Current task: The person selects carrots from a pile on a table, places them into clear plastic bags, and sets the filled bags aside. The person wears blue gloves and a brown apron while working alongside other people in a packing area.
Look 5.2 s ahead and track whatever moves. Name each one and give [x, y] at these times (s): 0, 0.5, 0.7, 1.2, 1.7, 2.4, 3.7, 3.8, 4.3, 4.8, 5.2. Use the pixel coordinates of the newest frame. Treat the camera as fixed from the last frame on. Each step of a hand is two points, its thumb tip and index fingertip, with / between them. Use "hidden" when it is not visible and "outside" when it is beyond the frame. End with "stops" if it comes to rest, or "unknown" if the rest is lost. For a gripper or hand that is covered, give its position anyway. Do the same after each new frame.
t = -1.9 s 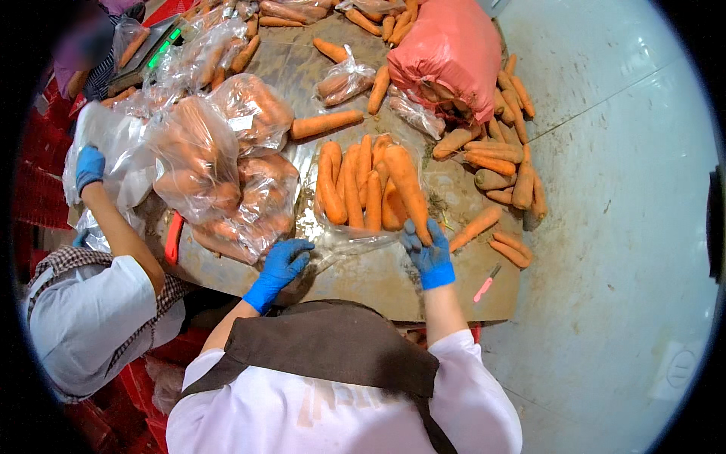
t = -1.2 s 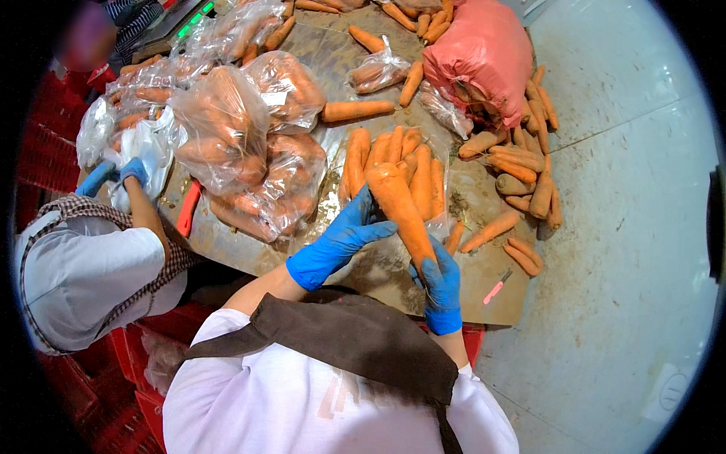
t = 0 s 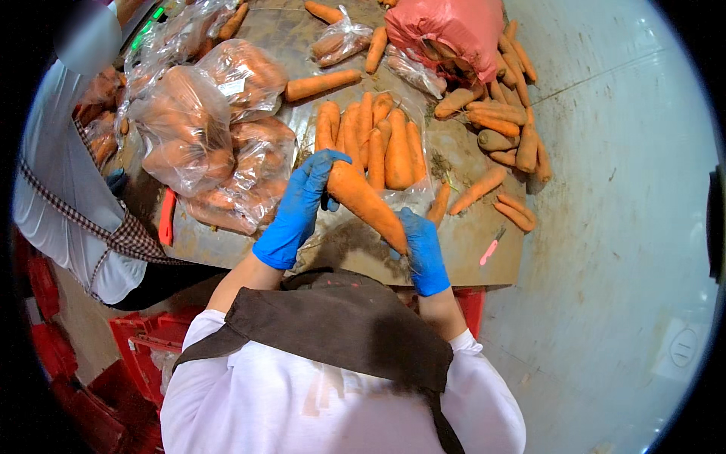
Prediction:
large thick carrot: [365, 202] [471, 302] hidden hidden hidden hidden hidden hidden hidden hidden hidden
long slender carrot: [365, 123] [365, 123] [365, 123] [365, 123] [387, 120] [388, 196] hidden hidden hidden hidden hidden
pair of medium carrots: [364, 153] [364, 153] [364, 153] [364, 153] [364, 153] [364, 153] [364, 153] [354, 153] [390, 169] [417, 194] [415, 207]
slightly curved carrot: [323, 134] [323, 134] [323, 134] [323, 134] [323, 134] [323, 134] [324, 159] [320, 163] [309, 160] [302, 180] [302, 180]
left hand: [328, 154]/[347, 162] [320, 183]/[330, 187] [341, 196]/[344, 188] [344, 235]/[346, 223] [314, 225]/[319, 220] [357, 210]/[363, 204] [337, 177]/[337, 147] [332, 183]/[332, 153] [333, 197]/[329, 169] [371, 194]/[383, 196] [377, 196]/[391, 215]
right hand: [402, 212]/[386, 214] [471, 296]/[461, 294] [462, 335]/[457, 337] [406, 139]/[409, 127] [400, 113]/[396, 98] [442, 165]/[417, 161] [385, 175]/[397, 155] [357, 170]/[374, 144] [390, 173]/[395, 150] [449, 192]/[432, 150] [443, 194]/[414, 167]

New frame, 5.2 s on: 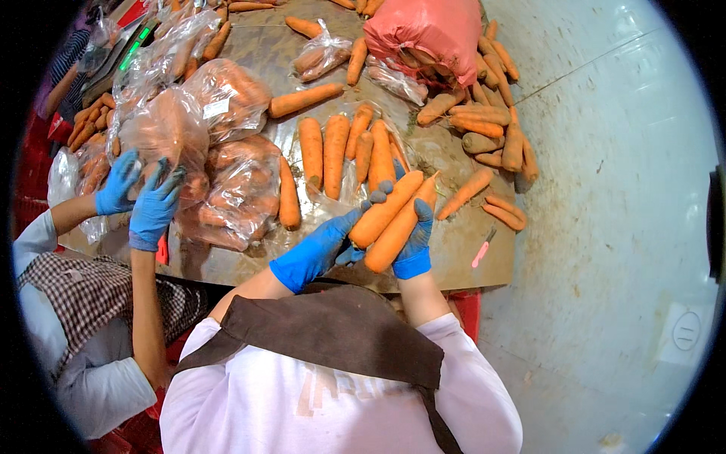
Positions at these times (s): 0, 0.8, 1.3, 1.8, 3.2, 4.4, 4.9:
small stubby carrot: [363, 157] [363, 157] [363, 157] [363, 157] [339, 203] [391, 217] [441, 422]
left hand: [359, 208]/[374, 226] [343, 233]/[347, 216] [348, 258]/[349, 250] [349, 250]/[353, 233] [318, 237]/[326, 241] [333, 245]/[335, 244] [371, 255]/[371, 257]
right hand: [423, 202]/[394, 177] [500, 300]/[494, 295] [335, 196]/[340, 173] [388, 159]/[398, 143] [336, 208]/[340, 175] [398, 233]/[384, 215] [444, 420]/[438, 415]

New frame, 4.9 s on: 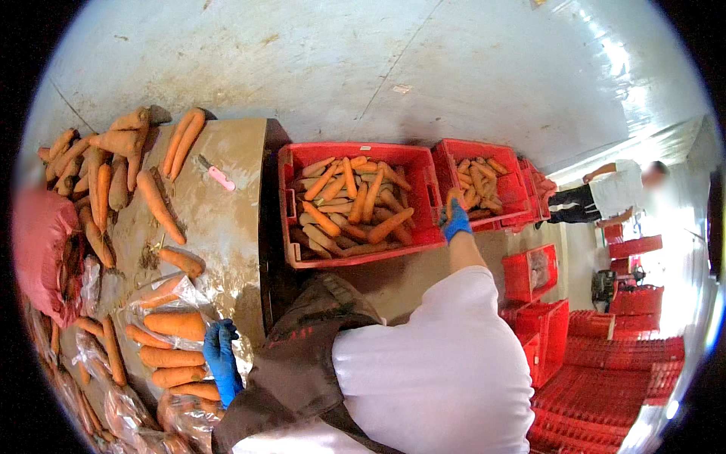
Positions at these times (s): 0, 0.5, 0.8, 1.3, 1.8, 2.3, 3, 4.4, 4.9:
slightly curved carrot: [197, 390] [197, 390] [197, 390] [197, 390] [197, 393] [196, 408] [195, 444] [194, 423] [133, 304]
long pointed carrot: [159, 294] [159, 294] [159, 294] [154, 290] [154, 293] [154, 296] [141, 407] stops
left hand: [224, 329]/[228, 323] [224, 331]/[228, 326] [233, 355]/[235, 352] [253, 402]/[251, 396] [231, 384]/[213, 390] [217, 415]/[205, 404] [226, 428]/[204, 436] [210, 400]/[215, 383] [219, 390]/[223, 379]
right hand: [454, 195]/[447, 201] [408, 183]/[406, 190] [277, 236]/[272, 238] [167, 294]/[149, 282] [171, 300]/[153, 293] [183, 294]/[165, 291] [187, 406]/[171, 388] [189, 380]/[191, 374] [149, 272]/[142, 260]

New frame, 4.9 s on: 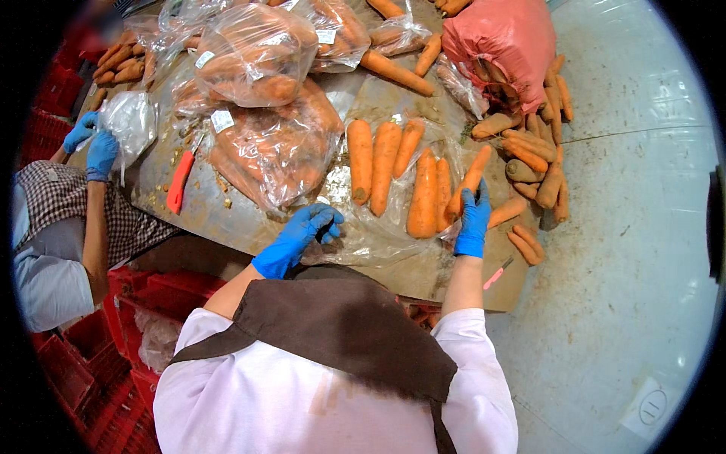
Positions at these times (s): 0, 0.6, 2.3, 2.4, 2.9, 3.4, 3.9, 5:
tapered medium carrot: [408, 146] [408, 142] [401, 213] [401, 214] [391, 208] [400, 218] [390, 224] [393, 205]
left hand: [332, 212]/[340, 221] [360, 212]/[364, 207] [376, 245]/[383, 236] [378, 250]/[381, 232] [382, 247]/[379, 233] [388, 249]/[384, 219] [378, 249]/[368, 217] [361, 200]/[374, 242]
right hand: [464, 187]/[470, 178] [401, 146]/[413, 136] [401, 200]/[421, 176] [399, 199]/[422, 177] [410, 179]/[411, 162] [452, 189]/[420, 170] [435, 190]/[405, 186] [411, 201]/[395, 172]

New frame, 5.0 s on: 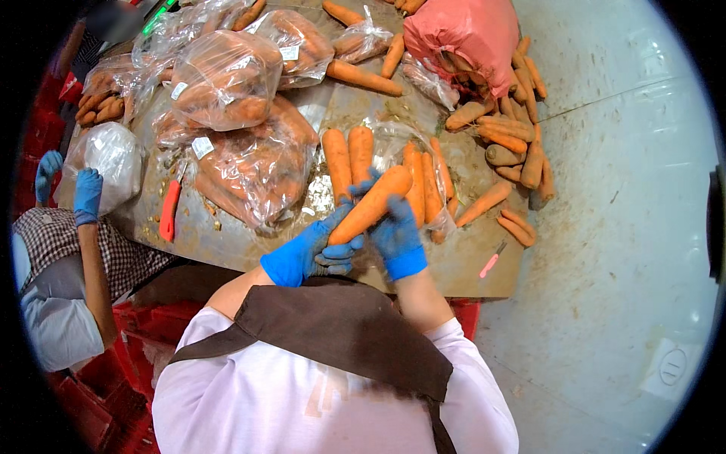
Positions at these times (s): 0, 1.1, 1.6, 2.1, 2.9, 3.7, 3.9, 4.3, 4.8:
tapered medium carrot: [372, 204] [375, 168] [393, 189] [389, 182] [404, 187] [438, 298] [440, 340] hidden hidden
left hand: [343, 204]/[359, 243] [342, 175]/[360, 190] [362, 195]/[373, 213] [362, 207]/[373, 204] [364, 215]/[367, 220] [317, 217]/[317, 221] [326, 219]/[325, 223] [338, 226]/[336, 236] [315, 234]/[317, 241]
right hand: [389, 198]/[372, 173] [345, 202]/[347, 186] [397, 188]/[379, 173] [373, 197]/[373, 177] [414, 195]/[387, 170] [451, 290]/[435, 285] [446, 335]/[441, 333] [489, 283]/[487, 276] [422, 193]/[429, 177]

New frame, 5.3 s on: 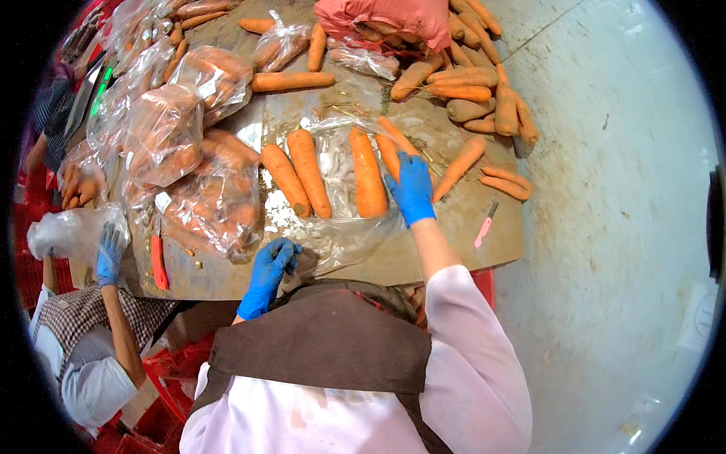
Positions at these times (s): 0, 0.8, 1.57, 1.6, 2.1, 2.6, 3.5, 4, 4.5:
long pointed carrot: [390, 158] [393, 171] [381, 190] [380, 190] [336, 220] [334, 227] hidden hidden hidden
pair of thick carrots: [297, 176] [297, 176] [297, 176] [297, 176] [297, 176] [297, 176] [300, 176] [305, 175] [383, 107]
left hand: [292, 248]/[296, 252] [300, 240]/[307, 247] [298, 242]/[307, 249] [299, 242]/[307, 249] [304, 225]/[329, 230] [314, 231]/[331, 240] [297, 195]/[285, 174] [314, 203]/[297, 176] [333, 234]/[338, 213]
right hand: [394, 173]/[400, 157] [414, 168]/[394, 146] [402, 168]/[375, 162] [403, 168]/[376, 163] [381, 176]/[364, 157] [361, 195]/[330, 196] [394, 202]/[391, 188] [303, 189]/[310, 174] [389, 122]/[383, 115]

